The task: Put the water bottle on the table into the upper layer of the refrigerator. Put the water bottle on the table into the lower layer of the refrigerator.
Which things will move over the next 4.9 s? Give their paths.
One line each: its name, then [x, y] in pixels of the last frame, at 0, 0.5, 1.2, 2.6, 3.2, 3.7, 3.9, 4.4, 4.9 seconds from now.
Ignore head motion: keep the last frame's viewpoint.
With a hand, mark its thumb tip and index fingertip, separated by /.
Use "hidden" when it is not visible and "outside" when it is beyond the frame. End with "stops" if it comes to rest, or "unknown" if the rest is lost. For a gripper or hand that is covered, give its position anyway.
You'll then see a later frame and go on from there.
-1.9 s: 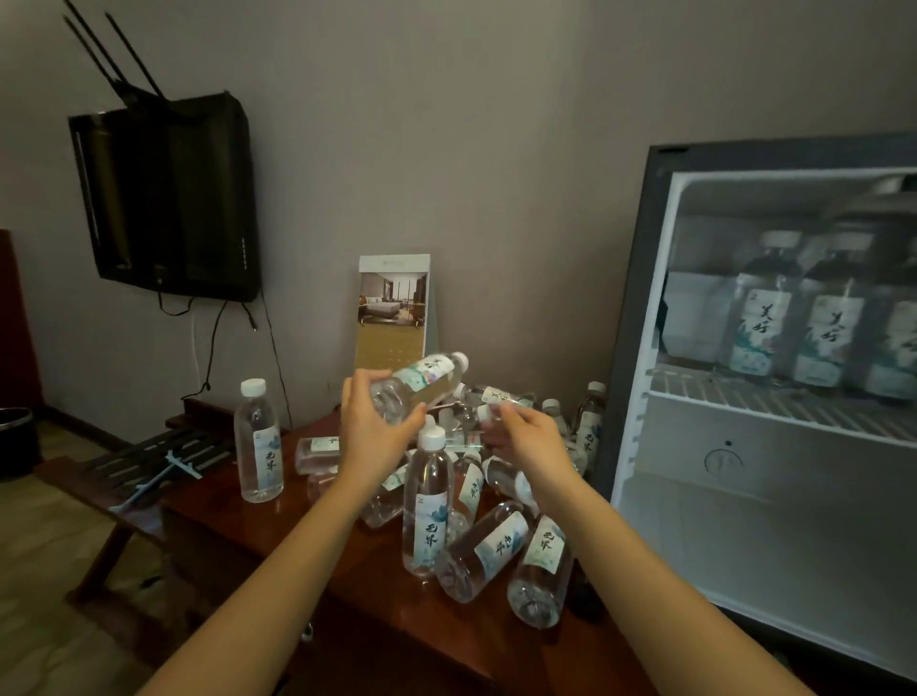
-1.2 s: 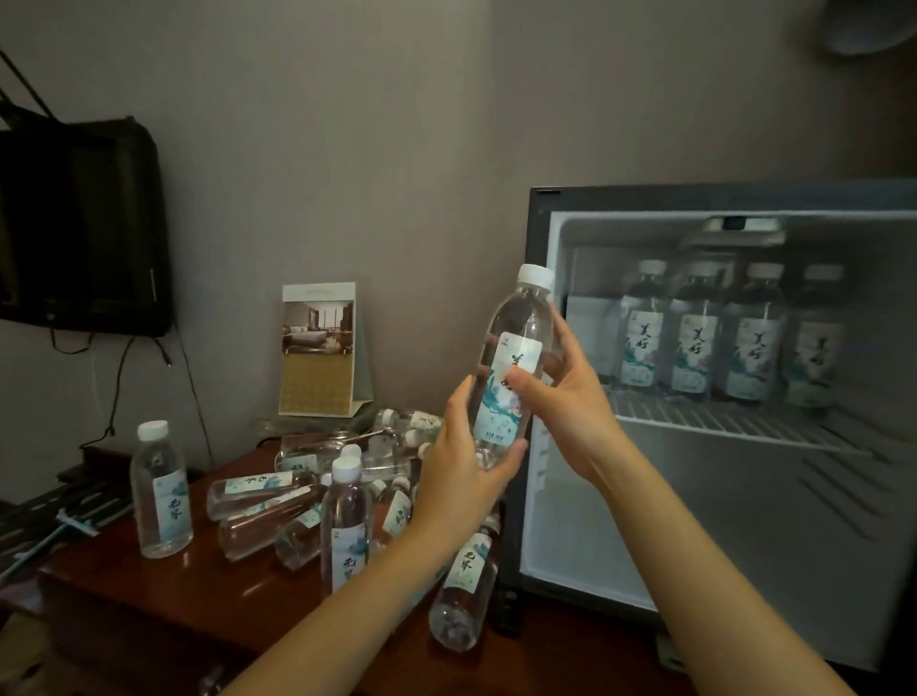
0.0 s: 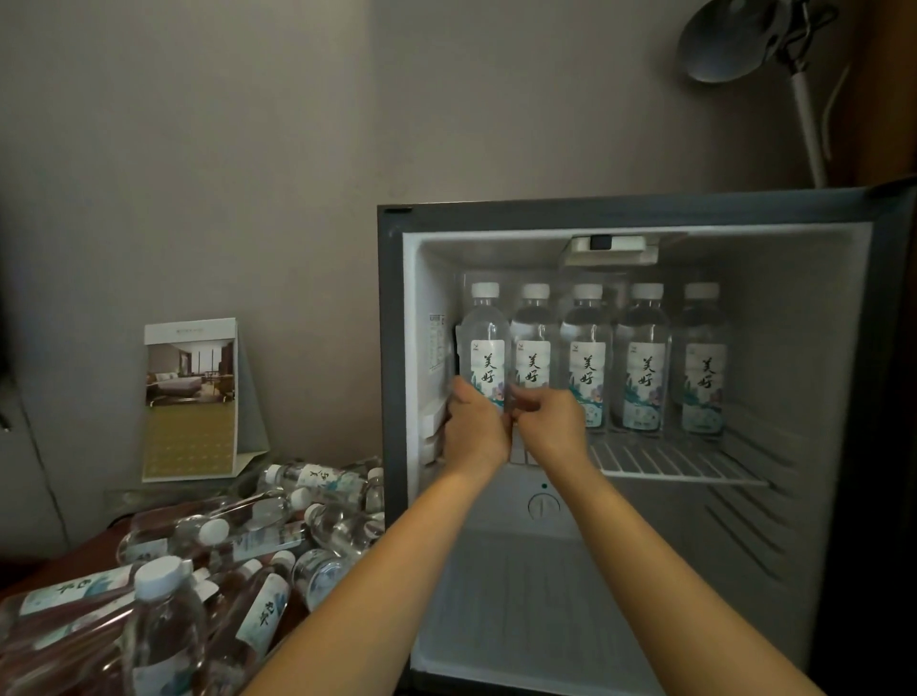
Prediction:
clear water bottle with blue 无界 label: hidden hidden hidden outside outside outside outside outside [518, 608]
left hand: [506, 404]/[469, 387] [501, 389]/[465, 390] [480, 440]/[460, 398] outside outside outside outside outside [513, 662]/[494, 607]
right hand: [519, 419]/[507, 391] [517, 398]/[506, 374] [538, 422]/[517, 380] outside outside outside outside outside [515, 662]/[552, 562]

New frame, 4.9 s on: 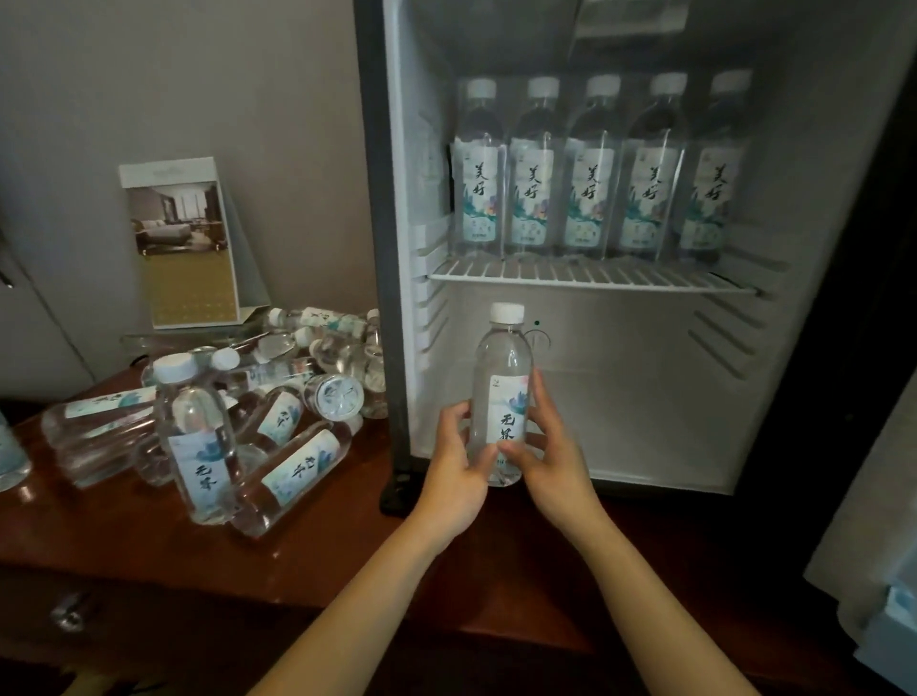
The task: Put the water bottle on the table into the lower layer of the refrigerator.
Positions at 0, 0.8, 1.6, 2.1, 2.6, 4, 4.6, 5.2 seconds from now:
clear water bottle with blue 无界 label: [503, 395] [480, 336] [474, 330] stops
clear water bottle with blue 无界 label: [294, 476] [294, 476] [294, 476] [294, 476] [308, 456] [318, 482] [403, 425] [500, 364]
left hand: [497, 440]/[482, 400] [470, 370]/[450, 342] [474, 393]/[461, 345] [451, 415]/[471, 400] [324, 474]/[315, 431] [325, 513]/[289, 471] [433, 456]/[387, 409] [519, 396]/[483, 363]
right hand: [499, 439]/[537, 362] [471, 370]/[488, 347] [465, 359]/[485, 346] [473, 367]/[467, 368] [325, 490]/[313, 495] [339, 501]/[363, 483] [412, 425]/[407, 369] [490, 377]/[501, 329]

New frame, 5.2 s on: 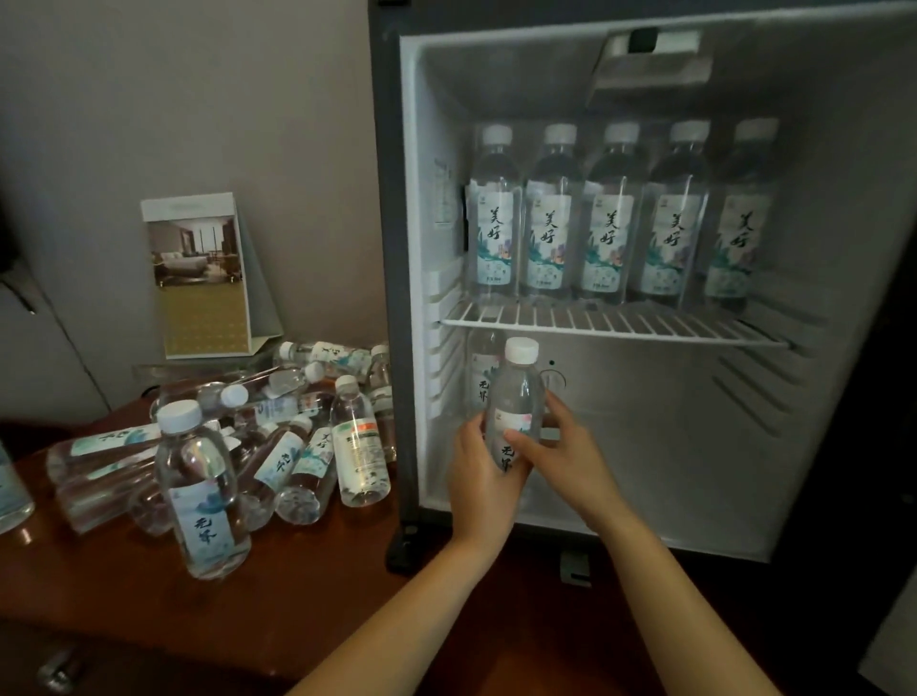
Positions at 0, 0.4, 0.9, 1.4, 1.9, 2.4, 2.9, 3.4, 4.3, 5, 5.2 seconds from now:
clear water bottle with blue 无界 label: [514, 413] [534, 385] [534, 373] stops
clear water bottle with blue 无界 label: [199, 492] [199, 492] [199, 492] [199, 492] [199, 492] [199, 492] [216, 491] [219, 511] [531, 449] [588, 412] [588, 399]
left hand: [534, 447]/[497, 410] [543, 413]/[511, 386] [534, 413]/[514, 374] [527, 419]/[517, 373] [492, 443]/[501, 411] [182, 467]/[152, 425] [251, 561]/[207, 515] [245, 600]/[217, 527] [541, 527]/[515, 451] [595, 476]/[559, 397] [594, 460]/[567, 389]
right hand: [504, 428]/[516, 377] [532, 398]/[543, 375] [536, 388]/[545, 370] [532, 387]/[542, 374] [512, 420]/[506, 410] [311, 483]/[306, 479] [206, 552]/[227, 485] [193, 595]/[226, 513] [495, 519]/[524, 461] [565, 465]/[585, 415] [569, 437]/[592, 397]

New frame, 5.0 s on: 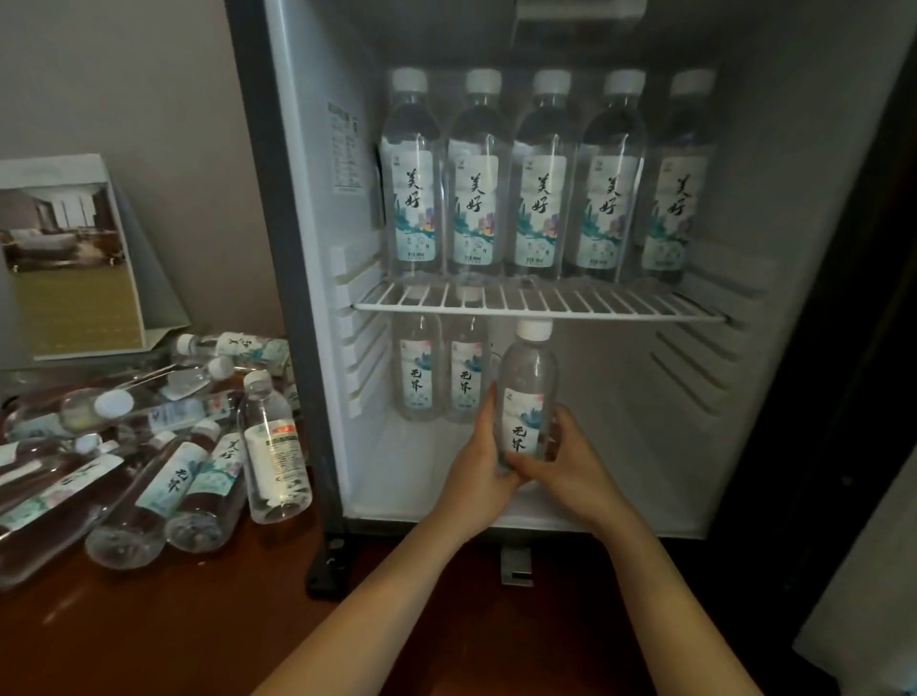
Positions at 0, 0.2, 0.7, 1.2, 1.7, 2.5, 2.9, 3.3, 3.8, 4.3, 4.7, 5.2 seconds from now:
clear water bottle with blue 无界 label: [526, 399] [526, 384] [520, 360] stops
clear water bottle with blue 无界 label: [158, 492] [158, 492] [158, 492] [158, 492] [158, 492] [146, 487] [132, 498] [60, 560] outside [120, 601] [451, 482] [577, 415]
left hand: [535, 466]/[496, 383] [534, 448]/[504, 373] [501, 419]/[497, 361] [504, 419]/[496, 361] [405, 484]/[423, 475] [153, 519]/[133, 482] [142, 525]/[119, 501] [71, 593]/[53, 568] outside outside/[101, 591] [479, 595]/[425, 427] [584, 486]/[547, 381]
right hand: [503, 457]/[523, 401] [508, 425]/[531, 381] [506, 390]/[527, 356] [499, 394]/[521, 362] [470, 431]/[458, 429] [168, 556]/[182, 524] [151, 568]/[165, 529] [148, 568]/[141, 575] outside/[78, 573] [134, 567]/[209, 474] [436, 492]/[472, 414] [567, 421]/[590, 372]

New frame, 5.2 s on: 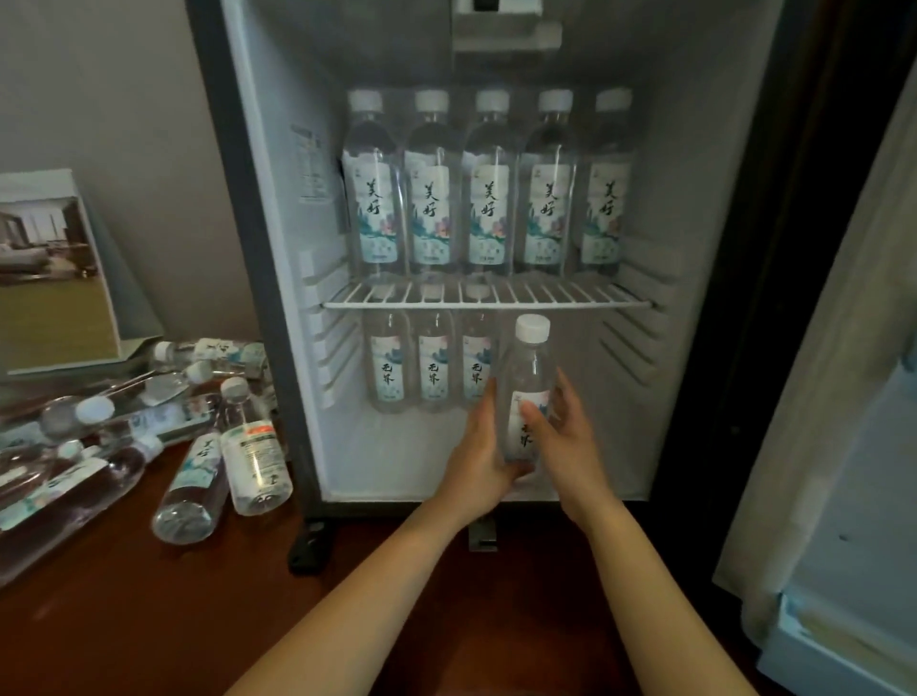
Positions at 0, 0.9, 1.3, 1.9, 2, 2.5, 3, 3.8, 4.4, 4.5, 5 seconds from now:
clear water bottle with blue 无界 label: [527, 395] [528, 355] stops
clear water bottle with blue 无界 label: outside outside outside outside outside outside outside outside [96, 522] [174, 499] [442, 457]
left hand: [540, 460]/[504, 368] [499, 386]/[516, 373] [497, 391]/[512, 364] [392, 449]/[409, 425] [349, 469]/[368, 443] outside outside outside [97, 524]/[110, 460] [165, 507]/[175, 443] [455, 487]/[415, 400]
right hand: [520, 401]/[538, 356] [524, 377]/[540, 345] [515, 380]/[530, 347] [425, 396]/[420, 407] [386, 405]/[376, 433] [92, 525]/[85, 556] outside/[15, 570] outside/[11, 574] [83, 618]/[112, 527] [168, 581]/[195, 499] [420, 510]/[439, 453]

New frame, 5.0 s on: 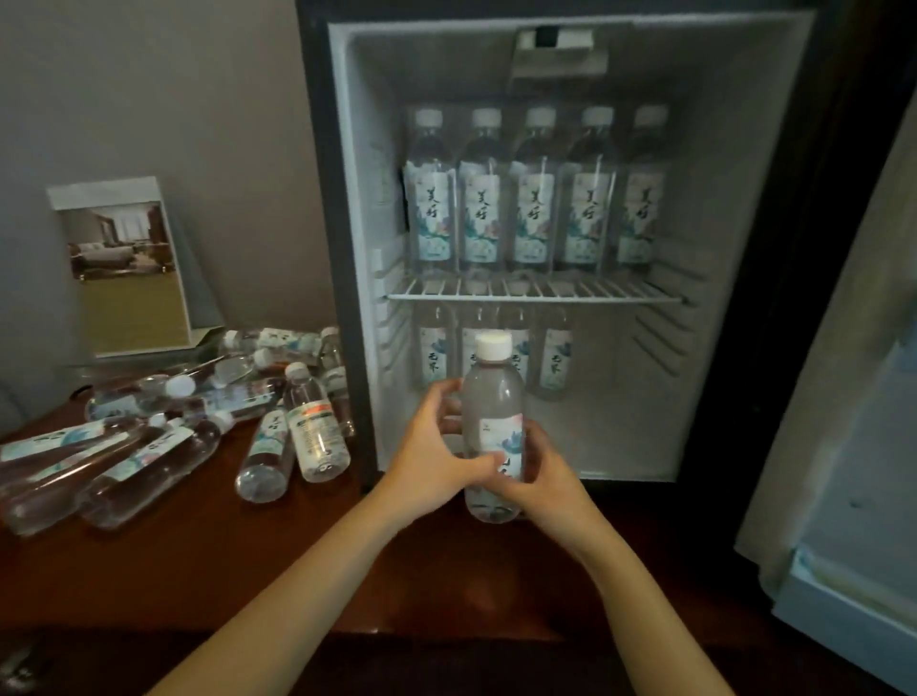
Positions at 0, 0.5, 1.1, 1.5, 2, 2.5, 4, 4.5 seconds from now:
clear water bottle with blue 无界 label: [493, 428] [605, 376] [603, 347] [601, 344] [593, 349] stops
clear water bottle with teal 美好 label: [268, 451] [268, 451] [268, 451] [268, 451] [268, 451] [268, 451] [197, 504] [326, 493]
left hand: [504, 455]/[469, 379] [605, 404]/[585, 349] [577, 361]/[578, 344] [585, 359]/[588, 345] [512, 385]/[511, 405] [295, 434]/[290, 449] [226, 576]/[189, 488] [338, 555]/[325, 468]
right hand: [474, 472]/[489, 427] [577, 410]/[614, 379] [590, 366]/[624, 350] [588, 359]/[623, 334] [548, 399]/[544, 393] [351, 453]/[357, 480] [146, 524]/[194, 442] [292, 503]/[317, 459]

